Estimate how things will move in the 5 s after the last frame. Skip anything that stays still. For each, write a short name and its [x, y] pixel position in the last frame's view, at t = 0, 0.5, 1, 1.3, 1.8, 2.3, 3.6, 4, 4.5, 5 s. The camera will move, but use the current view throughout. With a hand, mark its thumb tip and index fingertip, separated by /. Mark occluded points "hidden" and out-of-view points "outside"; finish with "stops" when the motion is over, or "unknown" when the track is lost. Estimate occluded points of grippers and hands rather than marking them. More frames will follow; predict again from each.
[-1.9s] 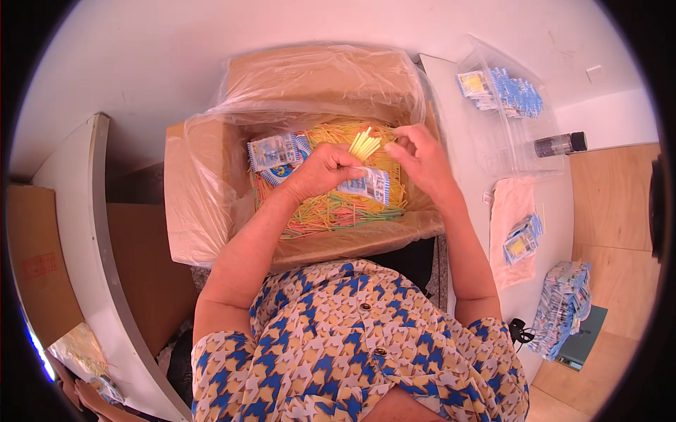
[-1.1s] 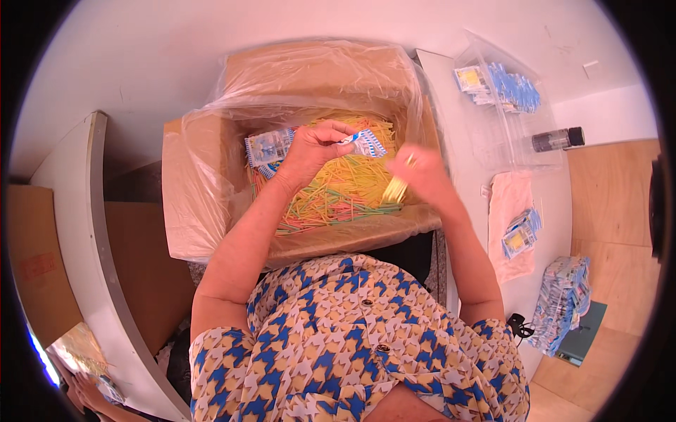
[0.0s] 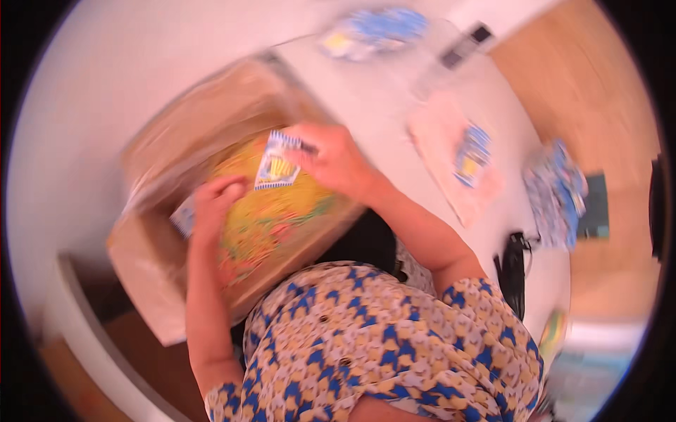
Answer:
blue and white candy packet: [278, 161] [461, 174] stops
blue and white candy packet: [185, 216] [185, 216] [206, 197] [215, 205] [210, 184] [214, 170] [265, 197] [256, 188] [262, 198] [252, 177]
bunch of yellow candy sticks: [279, 167] [461, 178] hidden hidden hidden hidden hidden hidden hidden hidden
bunch of yellow candy sticks: hidden hidden hidden hidden hidden hidden [266, 164] [250, 159] [258, 158] [315, 189]
left hand: [237, 185]/[241, 182] [196, 223]/[179, 201] [195, 204]/[187, 198] [212, 195]/[212, 188] [216, 172]/[217, 179] [223, 165]/[220, 171] [273, 195]/[276, 194] [264, 184]/[266, 180] [268, 187]/[270, 183] [261, 175]/[265, 175]
right hand: [301, 154]/[298, 135] [470, 160]/[474, 151] [396, 124]/[396, 117] [243, 197]/[232, 177] [241, 184]/[241, 176] [314, 198]/[306, 194] [264, 175]/[262, 176] [278, 139]/[270, 146] [262, 161]/[254, 156] [300, 178]/[309, 171]

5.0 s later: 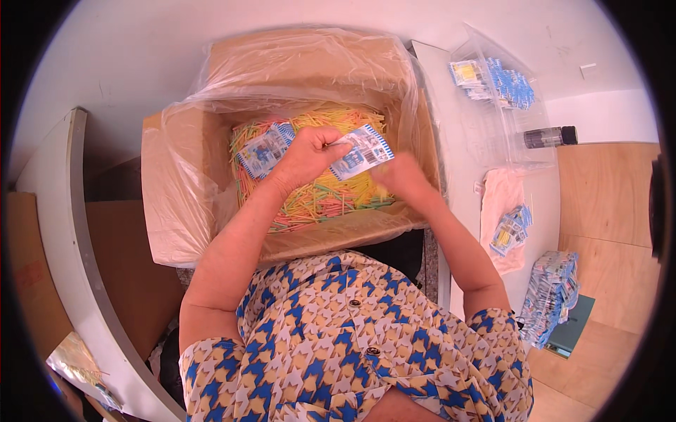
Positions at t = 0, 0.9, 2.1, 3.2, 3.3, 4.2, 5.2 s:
blue and white candy packet: [359, 152] [354, 142] [359, 144] [507, 233] stops
blue and white candy packet: [264, 152] [264, 152] [264, 152] [271, 142] [272, 144] [337, 135] [360, 186]
bunch of yellow candy sticks: [380, 187] [396, 183] [361, 145] hidden hidden hidden hidden
left hand: [347, 151]/[350, 152] [343, 142]/[347, 146] [346, 152]/[350, 152] [258, 138]/[259, 127] [268, 136]/[270, 127] [326, 126]/[324, 125] [357, 181]/[356, 180]
right hand: [372, 170]/[382, 168] [380, 170]/[391, 177] [375, 127]/[384, 125] [483, 178]/[486, 176] [418, 166]/[423, 161] [379, 174]/[378, 175] [364, 158]/[359, 152]

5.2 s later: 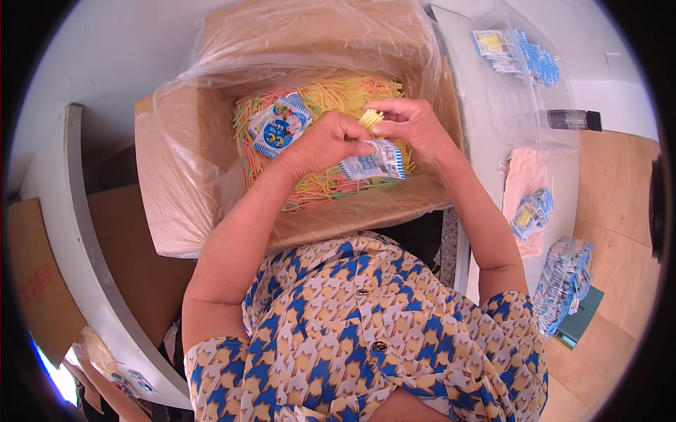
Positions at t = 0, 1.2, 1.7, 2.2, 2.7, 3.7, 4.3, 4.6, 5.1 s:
blue and white candy packet: [373, 160] [371, 132] [380, 134] [513, 214] [497, 219] hidden hidden hidden hidden
bunch of yellow candy sticks: [370, 120] [398, 122] [376, 137] [514, 217] [495, 220] hidden hidden hidden hidden
stack of filled blue candy packets: [532, 213] [532, 213] [532, 213] [532, 213] [532, 213] [550, 225] [548, 216] stops
left hand: [370, 154]/[369, 154] [360, 134]/[367, 124] [357, 134]/[361, 126] [320, 136]/[319, 129] [484, 214]/[509, 186] [494, 212]/[525, 195] [497, 209]/[516, 185] [488, 198]/[511, 186] [508, 197]/[514, 196]
right hand: [377, 129]/[371, 123] [390, 95]/[401, 105] [394, 122]/[402, 113] [520, 210]/[522, 208] [524, 201]/[528, 199] [496, 228]/[525, 204] [503, 217]/[529, 196] [503, 216]/[523, 193] [502, 217]/[521, 195]

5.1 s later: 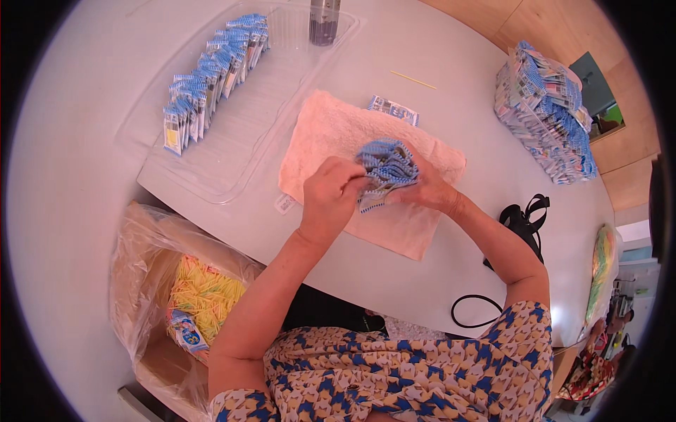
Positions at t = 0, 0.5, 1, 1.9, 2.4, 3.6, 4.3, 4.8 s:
stack of filled blue candy packets: [386, 171] [380, 172] [378, 170] [377, 168] [376, 170] [183, 116] [185, 113] [191, 110]
left hand: [361, 180]/[363, 172] [357, 184]/[354, 171] [361, 182]/[354, 169] [376, 184]/[342, 141] [381, 183]/[365, 152] [270, 201]/[245, 197] [270, 206]/[250, 201] [209, 160]/[208, 156]
right hand: [388, 196]/[385, 142] [384, 193]/[381, 149] [386, 192]/[382, 163] [381, 193]/[378, 151] [377, 195]/[379, 145] [185, 124]/[196, 102] [179, 116]/[190, 97] [173, 122]/[182, 88]

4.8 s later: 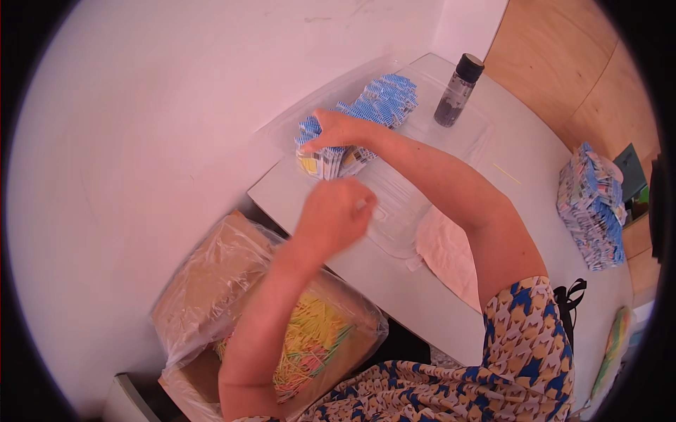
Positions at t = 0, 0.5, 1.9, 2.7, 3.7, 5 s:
clear plastic tray with packets: [380, 153] [380, 153] [386, 154] [384, 167] [361, 180] [361, 180]
left hand: [368, 208]/[365, 204] [323, 177]/[323, 174] [345, 209]/[340, 194] [352, 245]/[336, 227] [243, 350]/[229, 343] [242, 338]/[243, 338]
right hand: [303, 151]/[312, 120] [361, 171]/[379, 164] [374, 239]/[381, 212] [375, 256]/[377, 246] [324, 342]/[329, 336] [348, 311]/[343, 305]

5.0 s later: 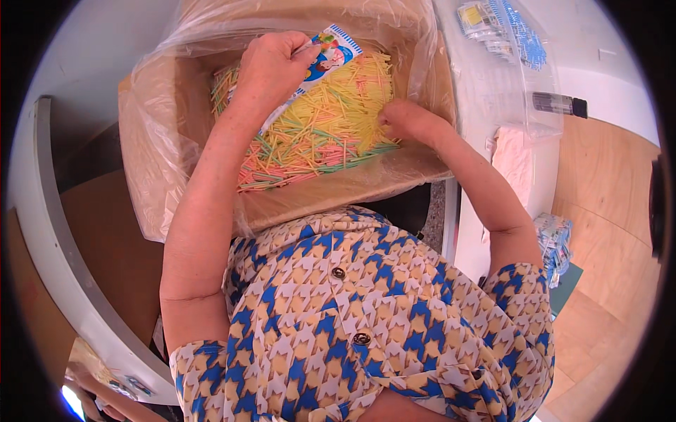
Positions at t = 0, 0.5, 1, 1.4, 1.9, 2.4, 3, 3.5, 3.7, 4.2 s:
blue and white cartoon candy packet: [328, 56] [341, 61] [343, 126] [358, 147] [343, 151] [349, 126] [349, 121] [341, 111] [347, 102] [335, 96]
bunch of green candy sticks: [378, 150] [370, 146] [384, 112] [328, 138] [364, 123] [382, 134] [380, 120] [329, 117] [349, 102] [347, 63]
left hand: [318, 50]/[308, 56] [330, 57]/[320, 63] [344, 114]/[333, 113] [355, 139]/[355, 137] [346, 142]/[339, 145] [348, 118]/[347, 122] [344, 117]/[348, 112] [338, 106]/[346, 97] [340, 100]/[348, 96] [330, 89]/[336, 90]
right hand: [384, 134]/[382, 125] [389, 151]/[383, 141] [389, 126]/[389, 122] [362, 104]/[360, 101] [364, 95]/[371, 99] [378, 121]/[385, 120] [373, 69]/[382, 81] [370, 87]/[370, 81] [379, 84]/[373, 70] [358, 89]/[358, 78]

